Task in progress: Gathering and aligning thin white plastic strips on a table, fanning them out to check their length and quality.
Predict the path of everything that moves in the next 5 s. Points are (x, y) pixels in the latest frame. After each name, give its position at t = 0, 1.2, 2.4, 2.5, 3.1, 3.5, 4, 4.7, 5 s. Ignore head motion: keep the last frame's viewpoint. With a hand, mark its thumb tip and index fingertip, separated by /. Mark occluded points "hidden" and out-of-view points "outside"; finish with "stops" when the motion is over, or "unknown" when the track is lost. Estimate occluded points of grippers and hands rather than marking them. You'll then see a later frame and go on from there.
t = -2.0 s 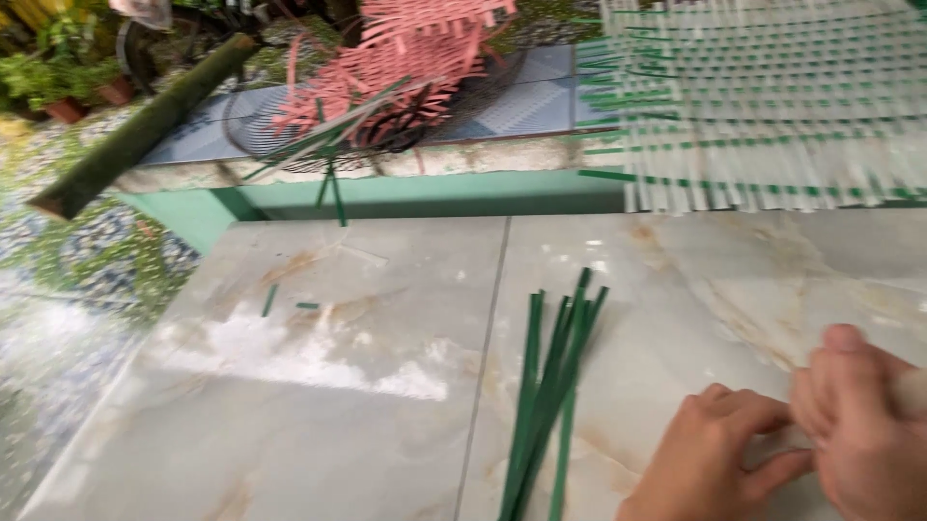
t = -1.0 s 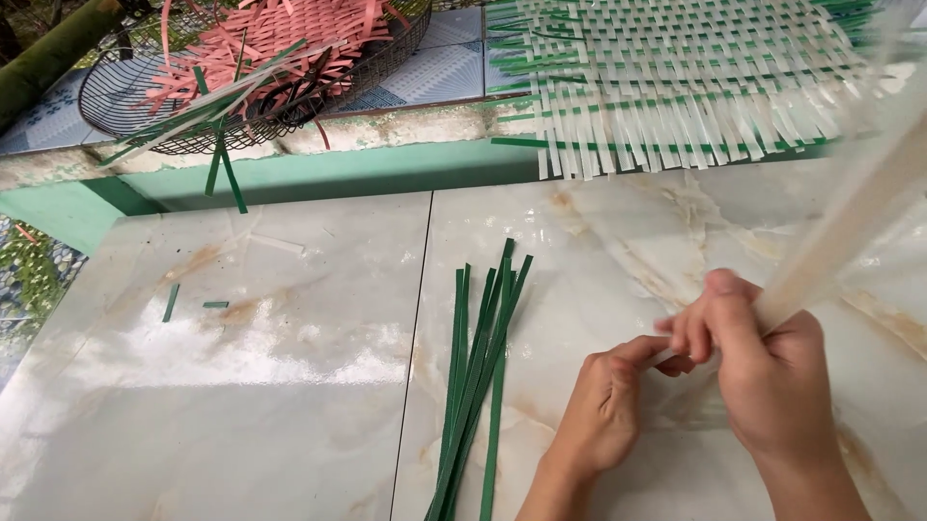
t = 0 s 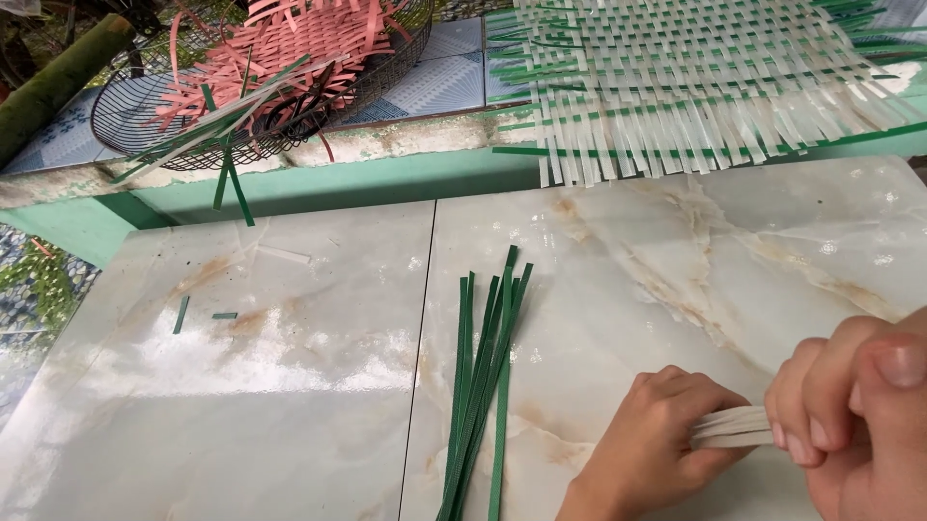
bundle of white plastic strips: (760, 424) (797, 258) (659, 243) (669, 242) (657, 228) (671, 227) (670, 232) stops
left hand: (736, 438)/(740, 417) (680, 378)/(683, 413) (664, 348)/(672, 374) (664, 346)/(669, 375) (661, 343)/(655, 389) (663, 333)/(655, 386) (649, 330)/(663, 380) (649, 331)/(655, 380) (651, 335)/(662, 371)
right hand: (876, 344)/(866, 400) (688, 292)/(689, 342) (660, 322)/(648, 324) (658, 318)/(655, 331) (660, 315)/(640, 325) (659, 318)/(646, 329) (662, 313)/(649, 321) (671, 311)/(655, 315) (675, 312)/(658, 315)

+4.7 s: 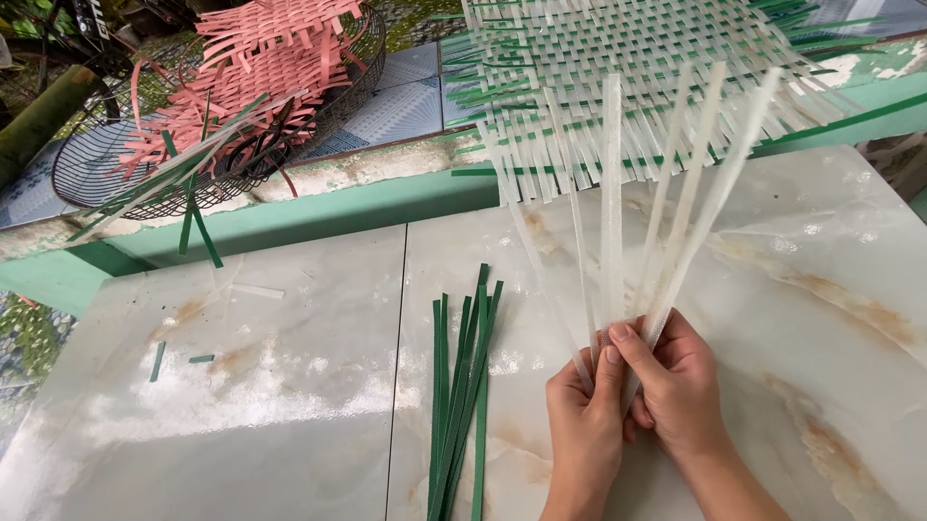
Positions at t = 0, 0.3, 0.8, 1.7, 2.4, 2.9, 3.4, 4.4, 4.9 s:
bundle of white plastic strips: (626, 246) (624, 247) (627, 250) (637, 252) (637, 255) (644, 253) (643, 249) (629, 252) (618, 254)
left hand: (615, 346)/(626, 394) (617, 350)/(632, 385) (621, 349)/(631, 388) (616, 351)/(631, 357) (629, 354)/(643, 346) (638, 360)/(645, 345) (631, 357)/(636, 353) (628, 358)/(632, 365) (619, 353)/(627, 372)
right hand: (637, 323)/(623, 328) (640, 324)/(626, 327) (647, 323)/(629, 322) (654, 321)/(632, 314) (663, 324)/(637, 312) (662, 321)/(641, 324) (645, 324)/(648, 330) (638, 323)/(639, 323) (638, 324)/(633, 322)

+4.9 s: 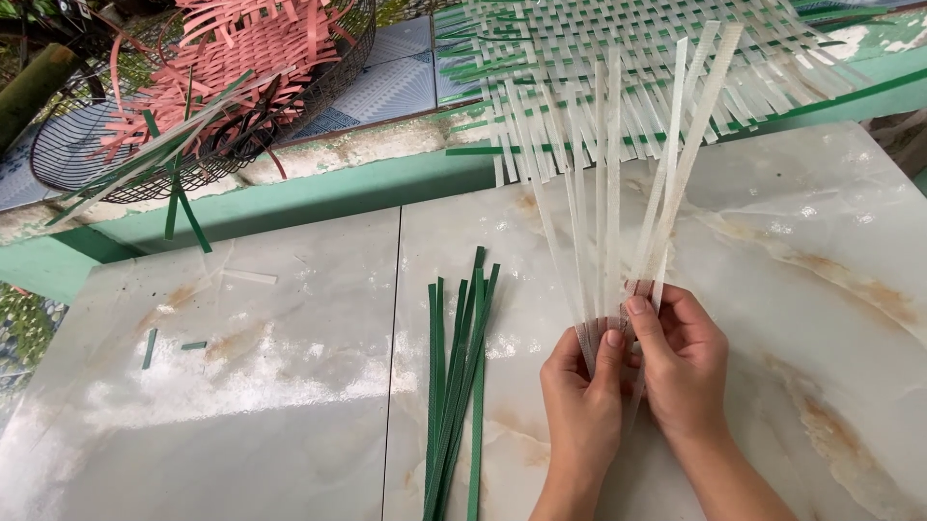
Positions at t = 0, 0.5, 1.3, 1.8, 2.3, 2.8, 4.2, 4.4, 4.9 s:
left hand: (616, 333)/(623, 352) (620, 334)/(620, 344) (593, 326)/(605, 341) (600, 329)/(607, 346) (619, 334)/(614, 339) (623, 335)/(615, 338) (637, 342)/(621, 342) stops
right hand: (635, 303)/(630, 302) (631, 304)/(630, 302) (637, 310)/(643, 312) (641, 304)/(645, 310) (635, 305)/(646, 312) (646, 300)/(644, 313) (713, 306)/(705, 297) (703, 307)/(695, 296) (739, 302)/(744, 270)

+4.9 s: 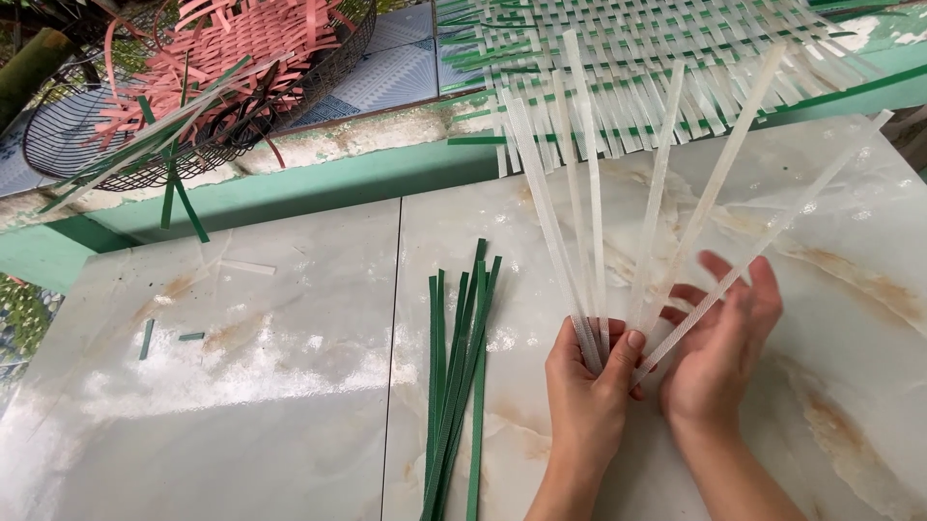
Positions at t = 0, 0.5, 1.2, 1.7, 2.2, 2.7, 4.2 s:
bundle of white plastic strips: (626, 232) (632, 231) (664, 236) (661, 230) (670, 233) (686, 236) (689, 235)
left hand: (637, 332)/(623, 340) (642, 352)/(621, 358) (641, 371)/(621, 377) (642, 367)/(646, 381) (649, 369)/(655, 387) (674, 348)/(671, 358) (656, 376)/(650, 389)
right hand: (746, 295)/(751, 263) (656, 298)/(635, 284) (611, 310)/(598, 313) (608, 329)/(601, 354) (614, 330)/(626, 349) (630, 326)/(639, 344) (628, 311)/(625, 319)

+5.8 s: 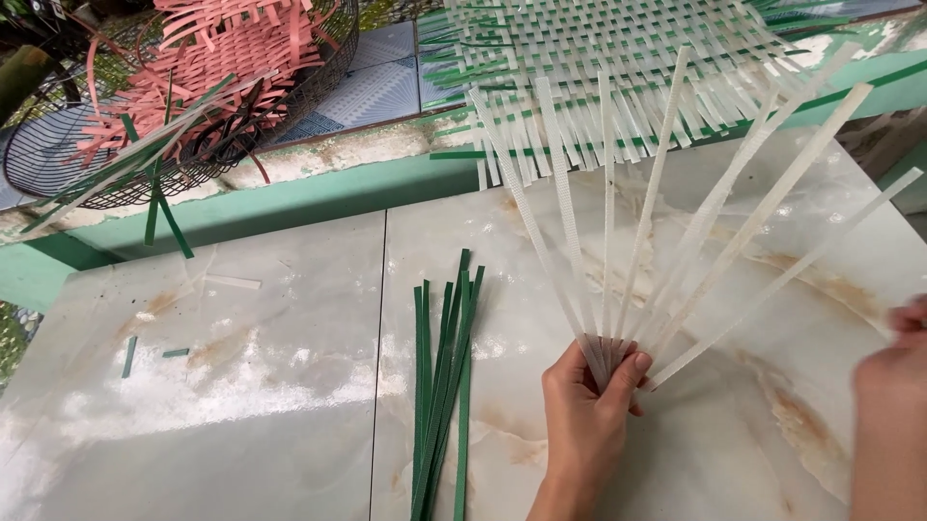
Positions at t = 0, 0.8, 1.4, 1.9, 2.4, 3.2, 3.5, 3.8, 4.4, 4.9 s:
bundle of white plastic strips: (649, 239) (672, 235) (665, 238) (771, 310) (804, 333) (800, 363) (799, 352) (659, 256) (814, 305) (733, 243)
left hand: (646, 355)/(637, 364) (655, 361)/(646, 369) (652, 353)/(642, 363) (722, 433)/(707, 421) (741, 447)/(723, 432) (750, 486)/(732, 449) (722, 425)/(700, 442) (643, 350)/(665, 381) (626, 337)/(664, 338) (522, 333)/(602, 320)
right hand: (926, 301)/outside outside/(805, 272) (878, 323)/(677, 272) (894, 283)/(698, 240) (909, 278)/(680, 248) (908, 301)/(685, 257) (789, 262)/(672, 268) (767, 297)/(641, 282) (850, 272)/(782, 305) (705, 298)/(649, 340)

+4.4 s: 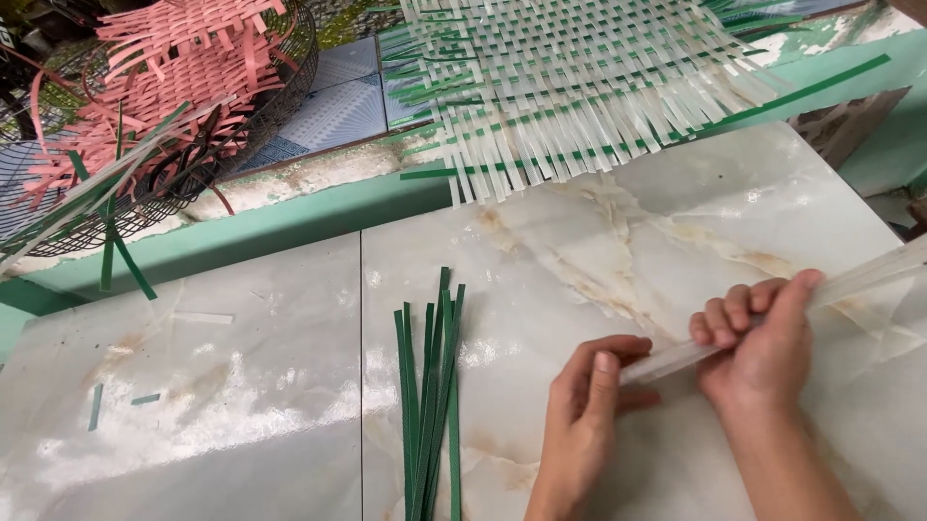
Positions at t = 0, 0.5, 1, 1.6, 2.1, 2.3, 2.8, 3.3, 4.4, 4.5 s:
bundle of white plastic strips: (789, 307) (706, 254) (623, 261) (522, 248) (549, 235) (464, 308) (459, 360) stops
left hand: (609, 353)/(646, 349) (504, 355)/(583, 336) (556, 344)/(583, 317) (562, 356)/(580, 355) (561, 356)/(581, 371) (547, 362)/(574, 403) (496, 349)/(544, 394) (506, 346)/(550, 391) stops
right hand: (821, 270)/(759, 306) (683, 313)/(631, 356) (631, 310)/(607, 361) (578, 330)/(581, 377) (551, 352)/(569, 396) (569, 343)/(587, 393) (688, 255)/(669, 233) (633, 197)/(642, 150) (629, 183)/(636, 146) (631, 179)/(638, 147)

